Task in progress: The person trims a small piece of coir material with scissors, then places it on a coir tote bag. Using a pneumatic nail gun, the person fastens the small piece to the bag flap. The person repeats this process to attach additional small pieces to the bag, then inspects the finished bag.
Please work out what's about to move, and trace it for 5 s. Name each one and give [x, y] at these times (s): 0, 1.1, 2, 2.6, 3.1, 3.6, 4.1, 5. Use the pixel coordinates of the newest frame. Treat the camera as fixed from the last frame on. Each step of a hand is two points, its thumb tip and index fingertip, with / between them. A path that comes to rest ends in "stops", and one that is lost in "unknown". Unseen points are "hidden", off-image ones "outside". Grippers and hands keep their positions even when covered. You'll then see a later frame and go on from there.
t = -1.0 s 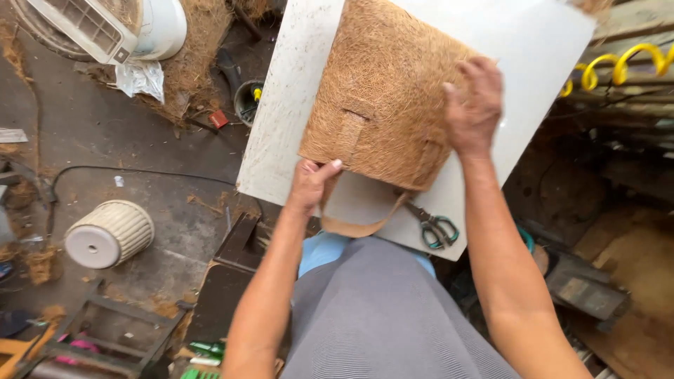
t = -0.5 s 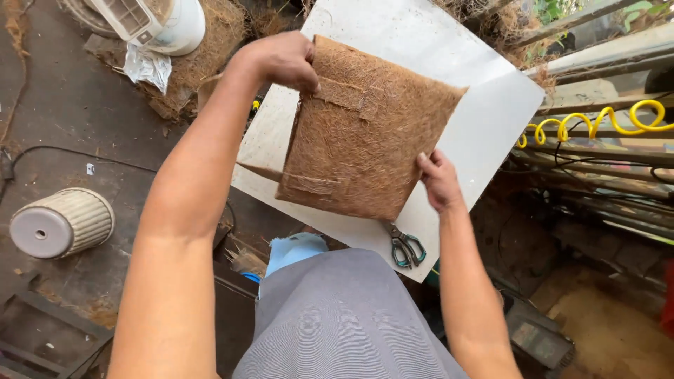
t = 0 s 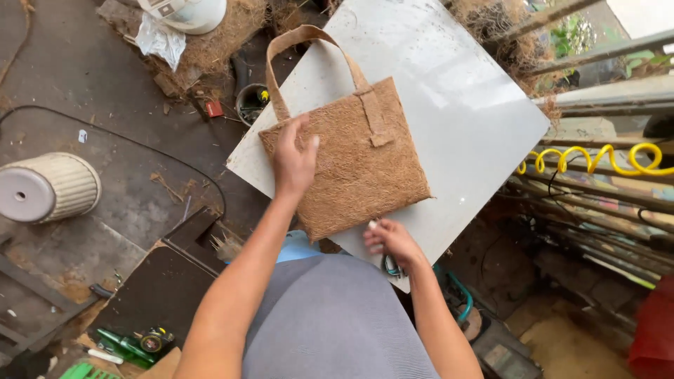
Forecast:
brown coir tote bag: [348, 160] [347, 160] [334, 147] [256, 169] [173, 235] [73, 287] outside outside
left hand: [316, 139]/[310, 118] [362, 106]/[349, 98] [288, 120]/[302, 131] [194, 217]/[218, 203] [107, 326]/[128, 291] [38, 373]/[40, 360] outside outside
right hand: [371, 224]/[370, 227] [387, 135]/[412, 115] [333, 149]/[356, 76] [337, 182]/[349, 138] [232, 196]/[233, 189] [98, 235]/[110, 225] outside/[6, 283] outside

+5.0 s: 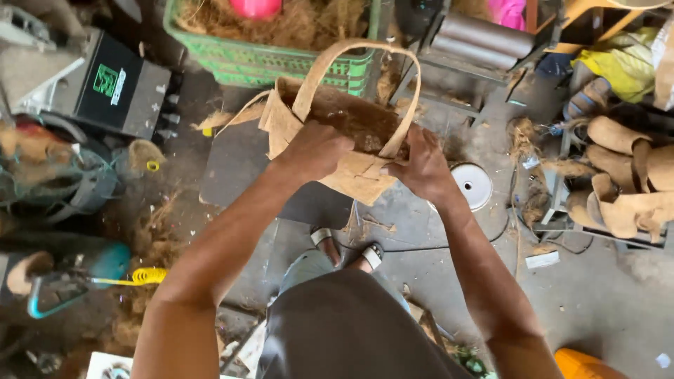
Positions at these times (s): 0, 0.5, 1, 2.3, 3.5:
brown coir tote bag: [342, 142] [292, 128] [293, 142] [314, 213] [341, 195]
left hand: [332, 151]/[345, 152] [244, 126]/[230, 102] [289, 185]/[278, 181] [353, 217]/[343, 232] [401, 180]/[392, 177]
right hand: [387, 167]/[402, 119] [349, 126]/[350, 79] [357, 121]/[354, 103] [311, 164]/[292, 152] [329, 167]/[318, 164]

